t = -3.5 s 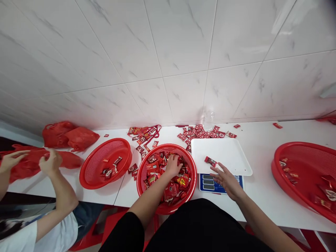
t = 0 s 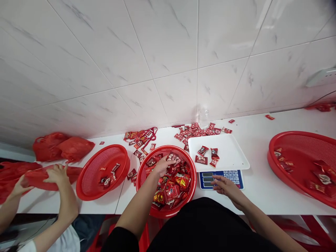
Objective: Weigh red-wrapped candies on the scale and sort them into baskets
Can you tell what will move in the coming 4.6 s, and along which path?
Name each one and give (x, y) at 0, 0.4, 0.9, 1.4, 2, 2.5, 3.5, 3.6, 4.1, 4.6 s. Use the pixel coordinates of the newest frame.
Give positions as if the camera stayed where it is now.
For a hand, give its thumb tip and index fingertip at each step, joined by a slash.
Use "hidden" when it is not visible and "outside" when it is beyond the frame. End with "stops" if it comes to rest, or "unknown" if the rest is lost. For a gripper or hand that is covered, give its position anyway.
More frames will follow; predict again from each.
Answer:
bunch of red-wrapped candies: (206, 156) (206, 156) (206, 156) (206, 156) (206, 156) (206, 156) (206, 156) (208, 152) (210, 151) (214, 154)
handful of red-wrapped candies: (171, 159) (193, 170) (186, 175) (197, 180) (190, 181) (171, 178) hidden hidden hidden hidden
left hand: (177, 161)/(174, 156) (198, 173)/(196, 165) (194, 171)/(191, 167) (203, 182)/(201, 177) (195, 177)/(193, 175) (176, 171)/(172, 165) (189, 180)/(184, 169) stops
right hand: (214, 178)/(212, 177) (202, 173)/(200, 175) (214, 159)/(213, 161) (204, 173)/(205, 176) (205, 177)/(201, 176) (205, 184)/(201, 183) (212, 161)/(208, 156) (206, 162)/(203, 155) (206, 159)/(203, 152) (207, 161)/(203, 156)

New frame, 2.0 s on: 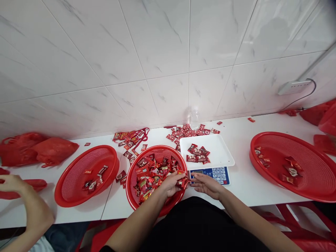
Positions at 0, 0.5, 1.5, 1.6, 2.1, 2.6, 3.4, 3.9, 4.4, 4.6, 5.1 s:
bunch of red-wrapped candies: (198, 154) (198, 154) (198, 154) (198, 152) (200, 151) (204, 153) (203, 152) (197, 151) (195, 154) (198, 153) (217, 159)
handful of red-wrapped candies: (181, 180) (163, 178) hidden hidden hidden hidden hidden hidden hidden hidden hidden
left hand: (186, 175)/(184, 174) (168, 171)/(163, 165) (181, 179)/(176, 169) (181, 180)/(176, 169) (180, 180)/(175, 169) (180, 180)/(175, 169) (180, 180)/(175, 169) (180, 179)/(175, 169) (179, 179)/(175, 169) (180, 179)/(175, 169) (190, 165)/(185, 158)
right hand: (196, 174)/(192, 174) (195, 181)/(192, 181) (202, 160)/(199, 155) (197, 161)/(194, 155) (197, 158)/(194, 152) (197, 160)/(194, 155) (201, 153)/(201, 150) (194, 151)/(194, 149) (192, 157)/(191, 154) (195, 152)/(196, 151) (218, 148)/(211, 153)

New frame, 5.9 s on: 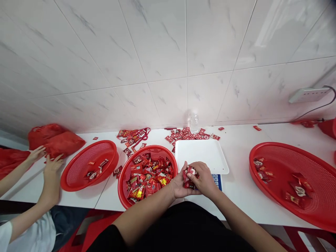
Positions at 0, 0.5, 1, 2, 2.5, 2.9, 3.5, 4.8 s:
bunch of red-wrapped candies: (190, 177) (193, 180) (192, 177) (192, 175) (193, 175) (192, 176) (197, 171) (264, 173)
left hand: (187, 162)/(200, 174) (194, 168)/(195, 170) (196, 170)/(194, 165) (190, 168)/(188, 160) (191, 167)/(189, 160) (189, 169)/(187, 158) (188, 167)/(186, 159) (191, 172)/(186, 159)
right hand: (188, 174)/(187, 168) (198, 166)/(193, 163) (197, 167)/(194, 161) (199, 166)/(194, 161) (201, 166)/(194, 162) (198, 167)/(193, 163) (202, 166)/(197, 162) (225, 164)/(216, 161)

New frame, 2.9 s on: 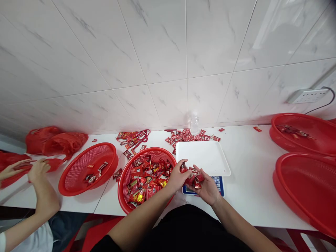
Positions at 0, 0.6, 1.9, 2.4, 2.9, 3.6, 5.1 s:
bunch of red-wrapped candies: (195, 179) (199, 173) (268, 175) stops
left hand: (191, 171)/(188, 161) (190, 170)/(187, 161) (193, 174)/(187, 162) (204, 192)/(199, 167) (170, 174)/(165, 165) (174, 175)/(166, 164) (168, 170)/(165, 164)
right hand: (200, 169)/(195, 165) (204, 168)/(199, 165) (227, 166)/(218, 163) (202, 173)/(198, 171) (282, 176)/(280, 171) (208, 177)/(206, 172) (200, 184)/(198, 180)

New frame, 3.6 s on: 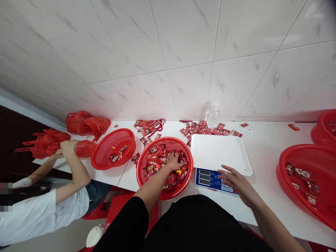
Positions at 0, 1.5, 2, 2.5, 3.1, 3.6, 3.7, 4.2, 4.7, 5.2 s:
bunch of red and gold candies: hidden (177, 152) (171, 144) (205, 151) (207, 146) (207, 146) (207, 146) (208, 149) stops
left hand: (187, 164)/(179, 152) (181, 158)/(178, 152) (174, 148)/(174, 145) (184, 142)/(183, 141) (182, 157)/(180, 153) (180, 147)/(177, 147) (185, 145)/(183, 146) (201, 141)/(200, 141) (182, 153)/(179, 149) (178, 151)/(176, 150)
right hand: (226, 171)/(223, 166) (215, 176)/(212, 172) (218, 179)/(214, 174) stops

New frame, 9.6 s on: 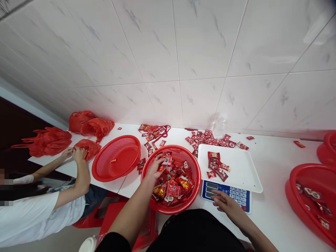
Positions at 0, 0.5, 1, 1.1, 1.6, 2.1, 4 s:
bunch of red and gold candies: (217, 166) (217, 166) (217, 166) (217, 166) (217, 166) (219, 161) (127, 153)
handful of red candy packets: (166, 162) (182, 169) (222, 184) (223, 186) (232, 193) (245, 197) (231, 198)
left hand: (166, 159)/(163, 155) (182, 166)/(180, 160) (223, 184)/(228, 176) (226, 184)/(230, 177) (233, 184)/(239, 184) (227, 174)/(227, 156) (153, 134)/(153, 132)
right hand: (216, 198)/(212, 192) (214, 196)/(211, 190) (226, 176)/(213, 174) (226, 176)/(216, 174) (231, 181)/(225, 179) (247, 189)/(241, 186) (230, 189)/(226, 187)

